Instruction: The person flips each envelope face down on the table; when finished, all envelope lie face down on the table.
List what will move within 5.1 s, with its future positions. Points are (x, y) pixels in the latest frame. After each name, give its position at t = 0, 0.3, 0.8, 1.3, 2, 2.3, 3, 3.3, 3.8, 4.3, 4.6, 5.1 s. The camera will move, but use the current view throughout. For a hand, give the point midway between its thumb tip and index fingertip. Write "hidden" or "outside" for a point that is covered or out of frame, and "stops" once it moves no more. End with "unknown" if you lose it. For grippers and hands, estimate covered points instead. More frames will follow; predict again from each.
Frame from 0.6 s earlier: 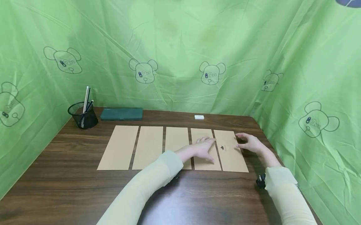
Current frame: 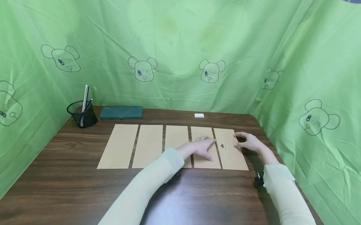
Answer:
brown paper envelope: (230, 148) (229, 149) (228, 149) (228, 149) (228, 148) (228, 148) (231, 144) (230, 144) (230, 143) (228, 142) stops
right hand: (235, 139) (234, 139) (234, 139) (233, 140) (234, 137) (232, 139) (236, 135) (235, 135) (231, 136) (229, 136) (227, 137) (223, 140)

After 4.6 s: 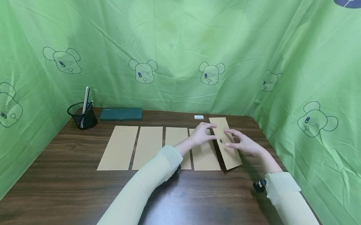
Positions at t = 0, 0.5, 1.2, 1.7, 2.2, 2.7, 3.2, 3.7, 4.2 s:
brown paper envelope: (226, 142) (227, 141) (227, 137) (228, 135) (228, 135) (231, 136) (232, 139) (231, 145) (231, 148)
left hand: (217, 132) (217, 131) (221, 133) (223, 135) (221, 135) (220, 138) (218, 143) (217, 151) (218, 154)
right hand: (226, 138) (223, 141) (225, 135) (229, 131) (232, 132) (238, 132) (239, 135) (236, 140) (235, 144)

